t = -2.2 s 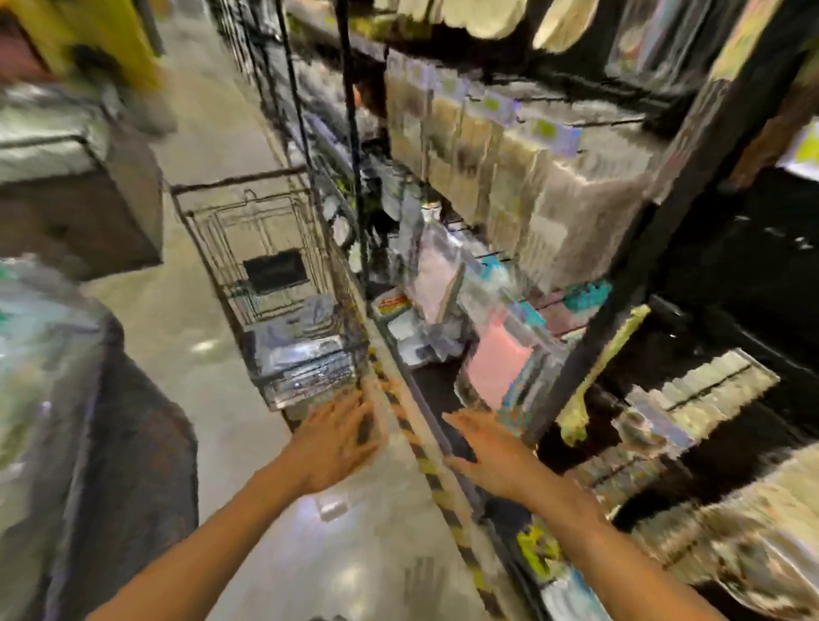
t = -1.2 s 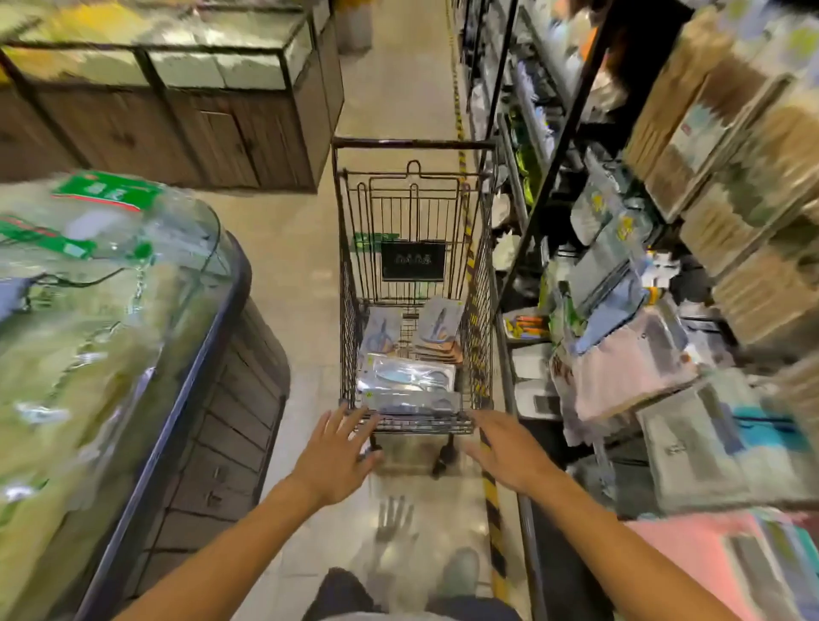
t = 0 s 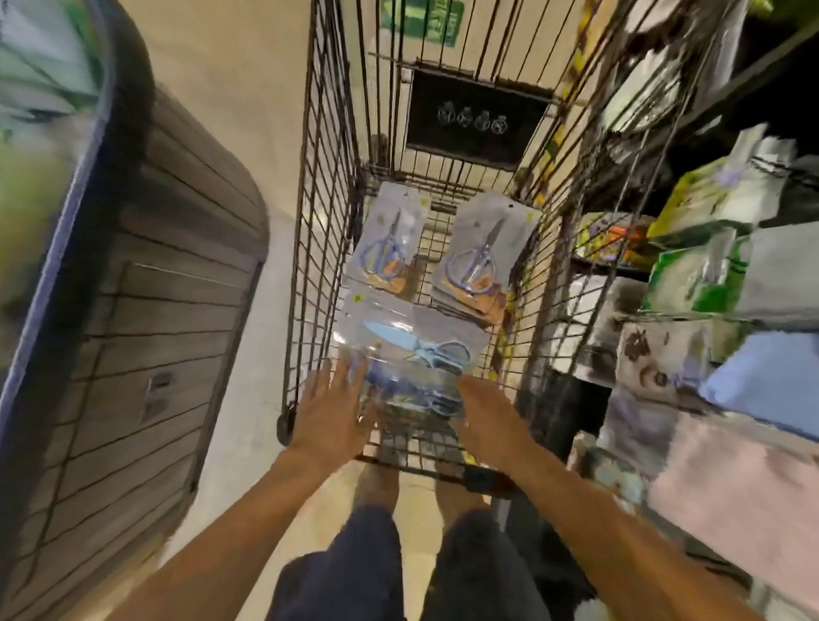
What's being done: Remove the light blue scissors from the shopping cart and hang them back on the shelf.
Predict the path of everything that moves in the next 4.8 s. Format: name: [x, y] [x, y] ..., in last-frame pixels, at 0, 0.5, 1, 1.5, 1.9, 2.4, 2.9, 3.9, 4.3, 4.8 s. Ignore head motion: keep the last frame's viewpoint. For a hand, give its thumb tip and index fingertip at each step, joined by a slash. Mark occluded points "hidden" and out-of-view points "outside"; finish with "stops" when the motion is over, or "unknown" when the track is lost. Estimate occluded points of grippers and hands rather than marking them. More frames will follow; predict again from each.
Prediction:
dark blue scissors pack: [407, 394] [407, 394] [395, 368] [427, 336] [403, 345] [361, 327] [356, 331] [407, 324] outside outside
light blue scissors pack: [409, 342] [409, 342] [409, 342] [409, 342] [409, 342] [416, 339] [416, 343] [625, 390] outside outside
left hand: [379, 398]/[360, 350] [378, 384]/[363, 352] [371, 376]/[358, 331] [425, 360]/[394, 301] [415, 363]/[371, 300] [366, 353]/[327, 294] [361, 359]/[320, 299] [397, 383]/[344, 222] outside unknown
right hand: [452, 418]/[449, 388] [421, 400]/[417, 361] [429, 382]/[416, 354] [457, 342]/[449, 327] [435, 355]/[426, 335] [428, 365]/[431, 315] [429, 368]/[426, 331] [597, 457]/[727, 400] outside outside

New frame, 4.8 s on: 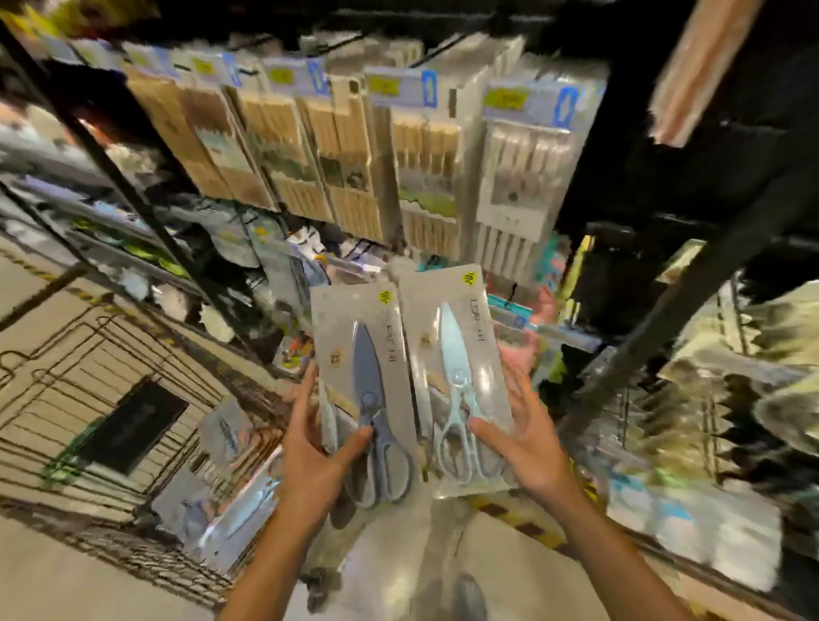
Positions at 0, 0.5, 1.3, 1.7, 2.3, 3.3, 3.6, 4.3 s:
dark blue scissors pack: [366, 391] [511, 504] outside outside outside outside outside outside
light blue scissors pack: [457, 378] [691, 604] hidden hidden hidden outside outside outside
left hand: [372, 424]/[317, 361] [511, 556]/[473, 447] outside unknown
right hand: [472, 423]/[499, 357] outside/[759, 593] unknown

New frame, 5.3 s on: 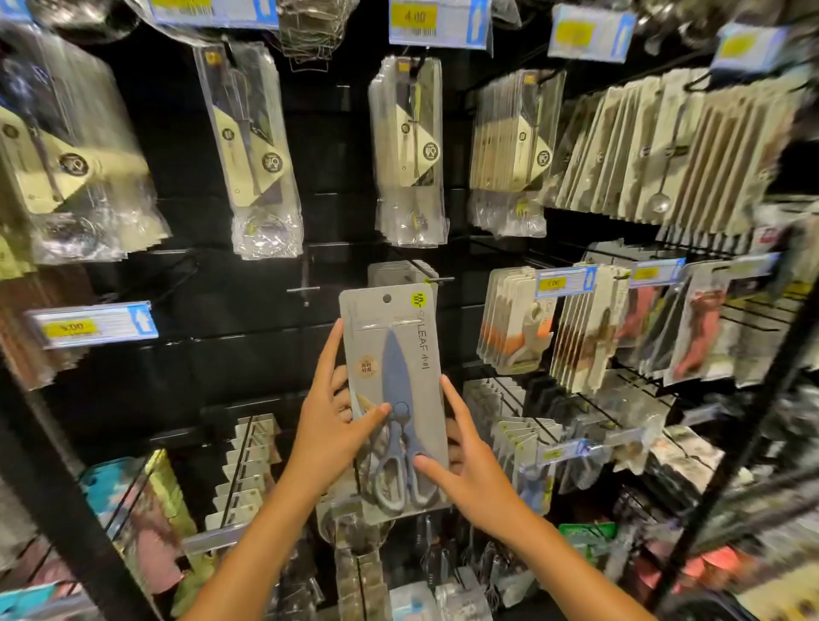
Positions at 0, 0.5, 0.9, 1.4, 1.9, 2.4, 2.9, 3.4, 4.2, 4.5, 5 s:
dark blue scissors pack: [397, 402] [429, 388] [433, 379] [434, 385] [421, 358] [414, 342] [420, 330] hidden hidden hidden hidden
left hand: [394, 407]/[342, 323] [427, 387]/[382, 310] [431, 374]/[386, 304] [428, 374]/[389, 313] [440, 360]/[391, 296] [424, 356]/[386, 301] [349, 467]/[337, 417] outside unknown
right hand: [416, 453]/[444, 376] [441, 434]/[472, 364] [445, 425]/[474, 356] [447, 431]/[471, 363] [426, 407]/[453, 339] [425, 387]/[447, 333] [386, 456]/[370, 430] outside outside outside outside

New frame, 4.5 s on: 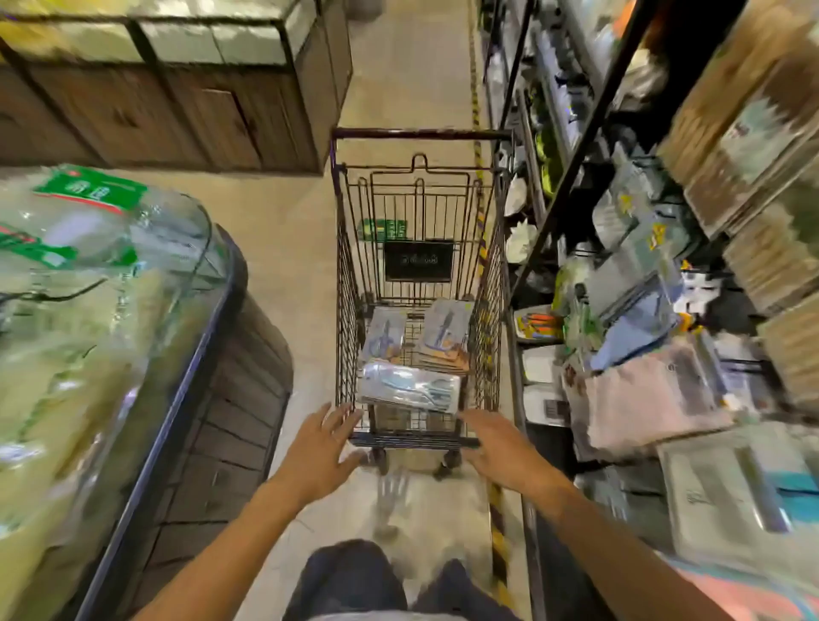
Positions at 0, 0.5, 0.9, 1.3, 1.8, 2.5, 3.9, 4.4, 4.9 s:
light blue scissors pack: [409, 387] [409, 387] [409, 387] [409, 387] [405, 392] [412, 378] [377, 377] [372, 324] [443, 333]
light blue scissors pack: hidden hidden hidden hidden hidden [379, 356] [418, 389] [451, 320] [550, 382]
left hand: [367, 447]/[357, 416] [387, 398]/[377, 393] [392, 389]/[383, 370] [399, 406]/[388, 388] [398, 410]/[388, 402] [412, 379]/[388, 352] [382, 377]/[353, 345] [377, 321]/[351, 277] [452, 335]/[432, 268]
right hand: [463, 451]/[455, 414] [452, 397]/[454, 380] [442, 387]/[438, 375] [433, 400]/[429, 378] [425, 401]/[417, 376] [428, 386]/[424, 373] [425, 402]/[421, 382] [450, 349]/[472, 321] [533, 435]/[591, 390]

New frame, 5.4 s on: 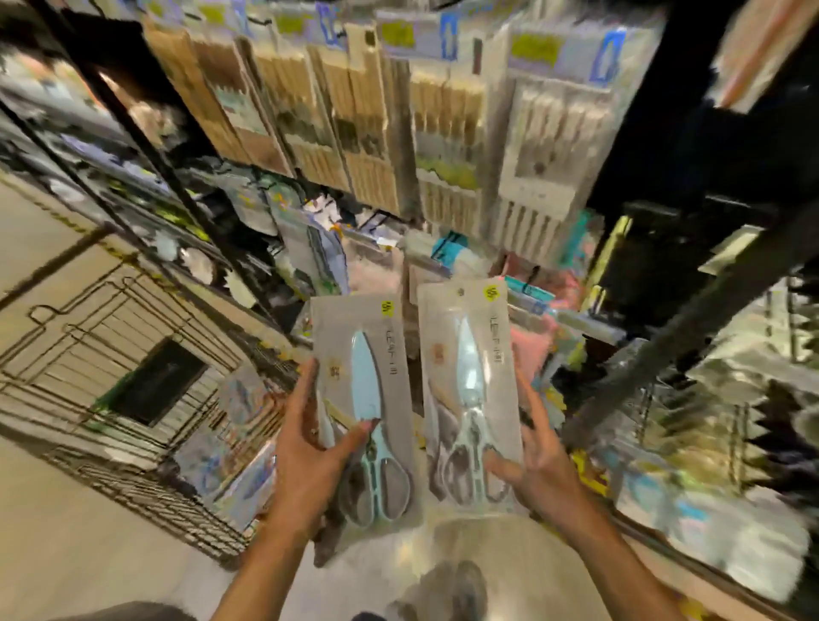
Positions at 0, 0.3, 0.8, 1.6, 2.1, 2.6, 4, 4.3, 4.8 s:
light blue scissors pack: [367, 420] [439, 485] outside hidden hidden hidden hidden hidden hidden
light blue scissors pack: [470, 397] [592, 515] outside hidden hidden hidden hidden hidden hidden
left hand: [372, 421]/[313, 356] [445, 499]/[397, 403] outside/[571, 523] unknown
right hand: [476, 451]/[511, 372] [584, 570]/[652, 486] outside unknown

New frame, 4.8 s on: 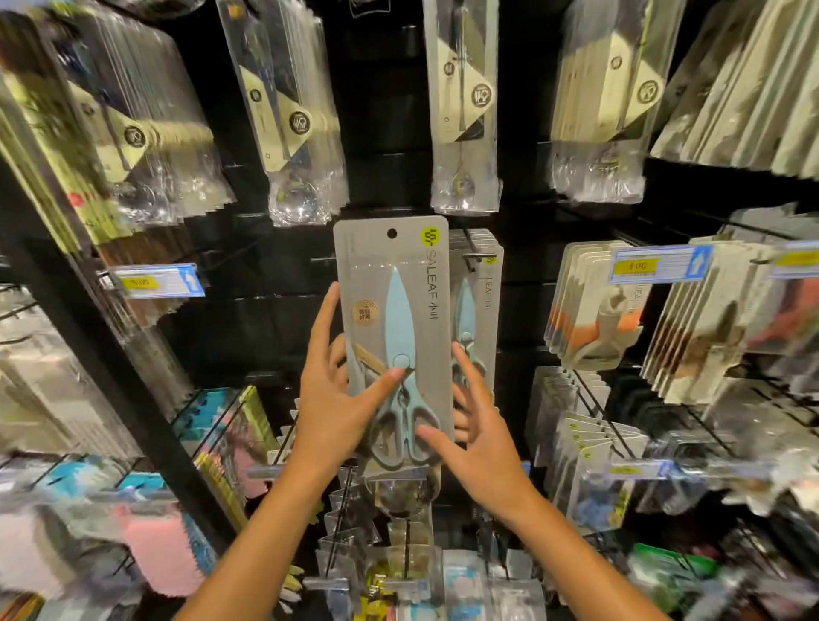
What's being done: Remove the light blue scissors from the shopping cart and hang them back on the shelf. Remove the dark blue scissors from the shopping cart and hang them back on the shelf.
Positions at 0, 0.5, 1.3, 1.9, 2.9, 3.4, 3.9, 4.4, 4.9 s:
light blue scissors pack: [398, 346] [459, 385] [472, 347] [466, 321] hidden hidden hidden hidden hidden
left hand: [405, 373]/[336, 286] [463, 394]/[404, 305] [488, 357]/[437, 275] [471, 339]/[435, 273] outside outside outside outside outside
right hand: [420, 429]/[456, 347] [471, 453]/[507, 382] [477, 402]/[513, 338] [471, 377]/[500, 320] outside outside outside outside outside

